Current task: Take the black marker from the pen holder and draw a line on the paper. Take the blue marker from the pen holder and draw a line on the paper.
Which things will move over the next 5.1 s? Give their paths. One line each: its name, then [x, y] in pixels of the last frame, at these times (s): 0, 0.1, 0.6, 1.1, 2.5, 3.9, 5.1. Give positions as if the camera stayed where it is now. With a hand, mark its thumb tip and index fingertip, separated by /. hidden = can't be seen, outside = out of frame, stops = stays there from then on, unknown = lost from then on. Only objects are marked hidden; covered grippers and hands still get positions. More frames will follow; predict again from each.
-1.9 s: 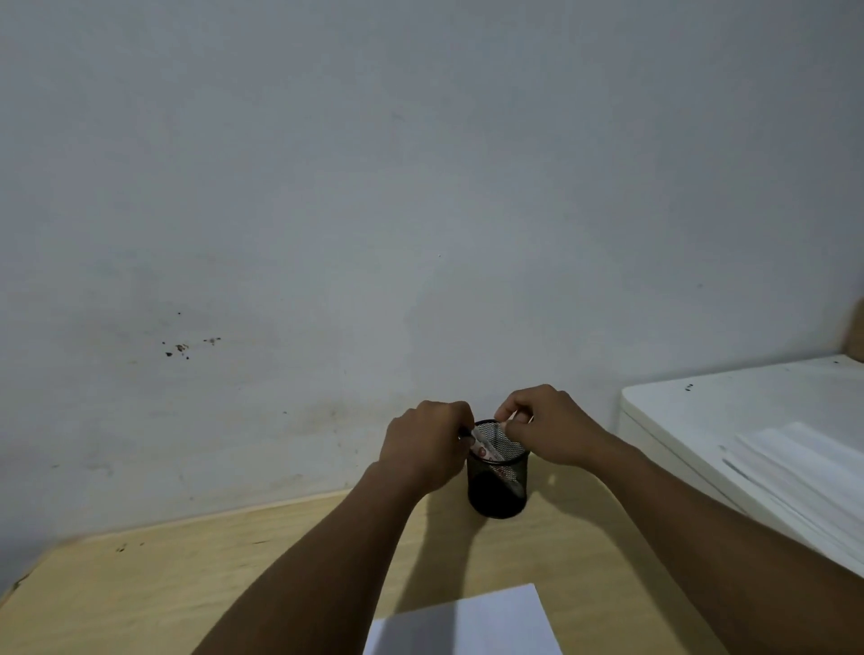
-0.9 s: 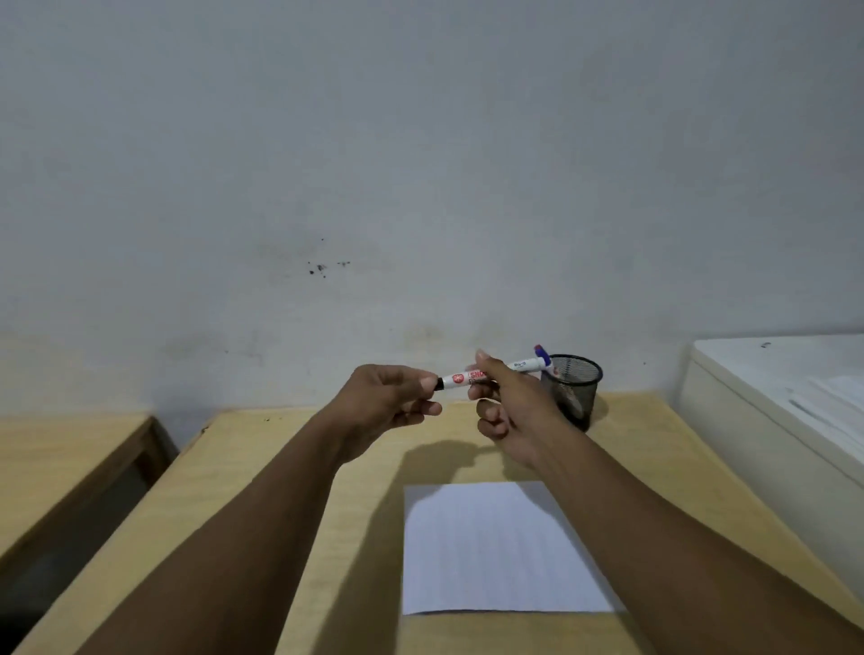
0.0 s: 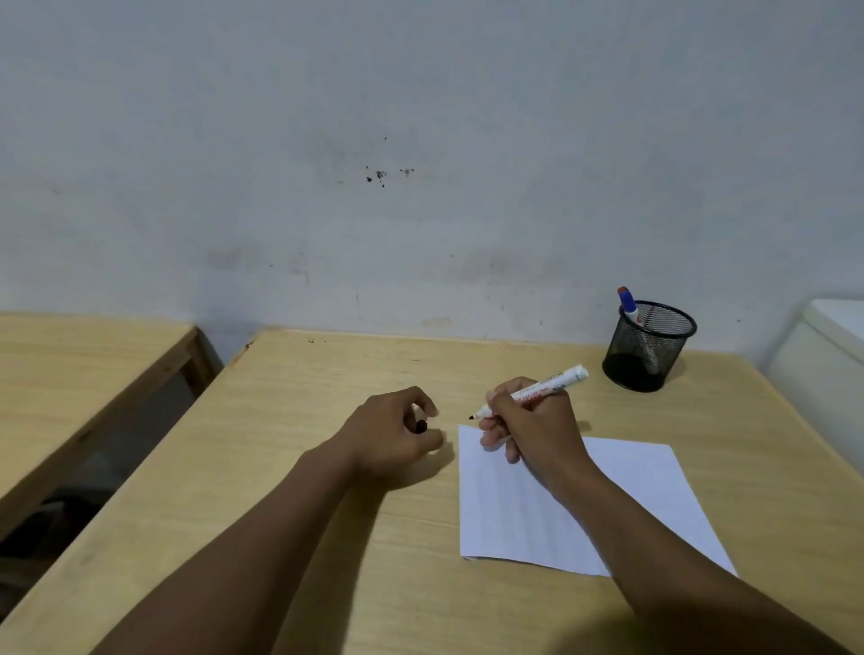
black marker: [531, 393] [526, 399] [513, 405] [541, 385] [620, 288] hidden [646, 335]
blue marker: [637, 324] [637, 324] [637, 324] [637, 324] [637, 324] [608, 259] [526, 398]
black marker cap: [420, 425] [421, 430] [423, 431] [421, 428] [678, 297] hidden [635, 311]
blue marker cap: [628, 301] [628, 301] [628, 301] [628, 301] [628, 301] [587, 232] [434, 418]
left hand: [446, 437]/[435, 419] [469, 453]/[438, 413] [472, 469]/[439, 406] [446, 446]/[434, 424] [583, 271]/[568, 284] [584, 215]/[585, 220] [453, 414]/[449, 426]
right hand: [492, 399]/[492, 405] [485, 405]/[487, 414] [468, 417]/[477, 425] [499, 385]/[497, 392] [628, 309]/[642, 338] [629, 274]/[630, 299] [497, 412]/[491, 417]

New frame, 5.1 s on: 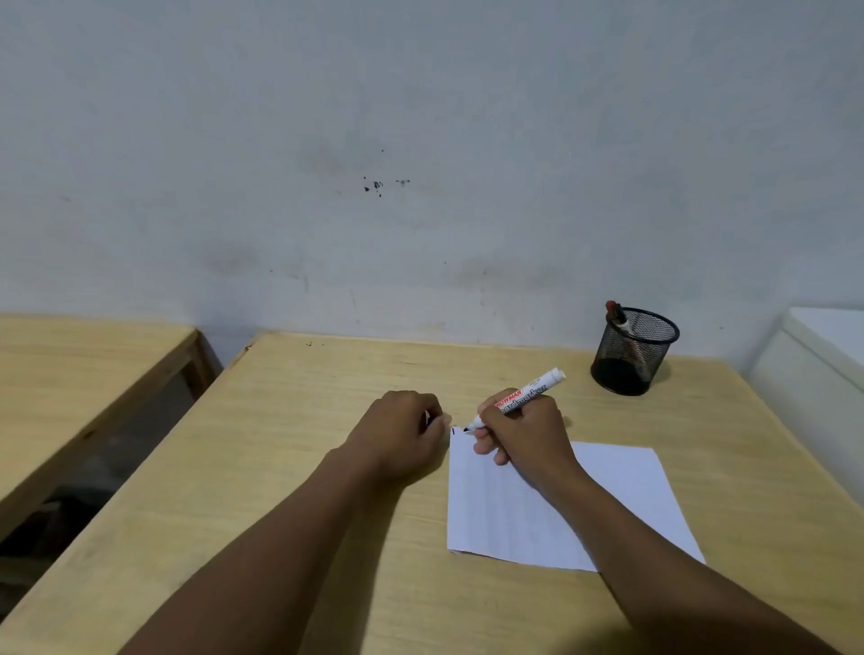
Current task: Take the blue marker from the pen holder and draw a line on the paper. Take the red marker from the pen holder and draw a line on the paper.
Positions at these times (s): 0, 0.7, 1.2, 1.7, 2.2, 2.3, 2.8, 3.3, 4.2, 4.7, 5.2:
blue marker: [516, 400] [503, 408] [576, 310] [624, 284] [620, 284] [631, 297] [627, 314] [624, 329] stops
red marker: [624, 331] [624, 331] [624, 331] [624, 331] [624, 331] [624, 331] [624, 331] [631, 329] [491, 340] [523, 384] [508, 404]
blue marker cap: [427, 419] [433, 425] [464, 329] [557, 290] [581, 273] [598, 279] [607, 295] [614, 310] stops
red marker cap: [612, 307] [612, 307] [612, 307] [612, 307] [612, 307] [612, 307] [612, 307] [554, 321] [433, 353] [412, 421] hidden
left hand: [445, 415]/[441, 426] [465, 455]/[441, 415] [458, 330]/[459, 333] [548, 289]/[550, 296] [578, 264]/[569, 277] [598, 269]/[587, 280] [610, 294]/[619, 287] [623, 291]/[620, 295] [420, 348]/[426, 360] [422, 428]/[423, 431] [465, 461]/[428, 413]
right hand: [487, 413]/[482, 418] [467, 424]/[468, 425] [536, 315]/[531, 320] [584, 282]/[576, 290] [669, 295]/[682, 315] [686, 289]/[702, 305] [672, 306]/[679, 318] [665, 296]/[671, 308] [470, 332]/[467, 342] [483, 396]/[489, 402] [468, 419]/[472, 424]

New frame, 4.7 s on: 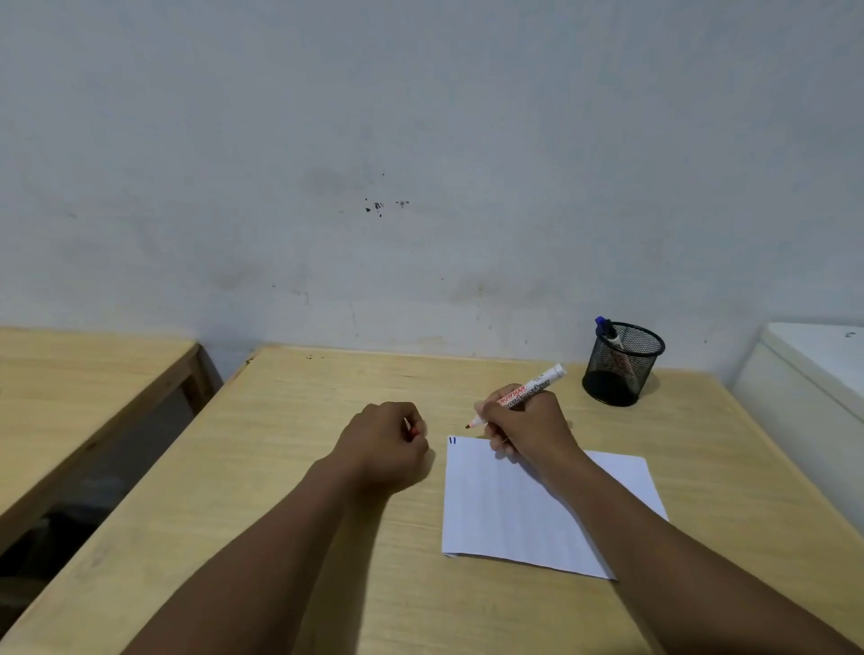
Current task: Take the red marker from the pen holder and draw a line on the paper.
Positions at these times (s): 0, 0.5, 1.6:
red marker: [517, 396] [503, 415] [599, 294]
red marker cap: [410, 432] hidden [534, 306]
left hand: [420, 439]/[421, 442] [462, 471]/[426, 425] [533, 300]/[536, 312]
right hand: [480, 408]/[485, 414] [465, 430]/[469, 435] [570, 291]/[563, 299]

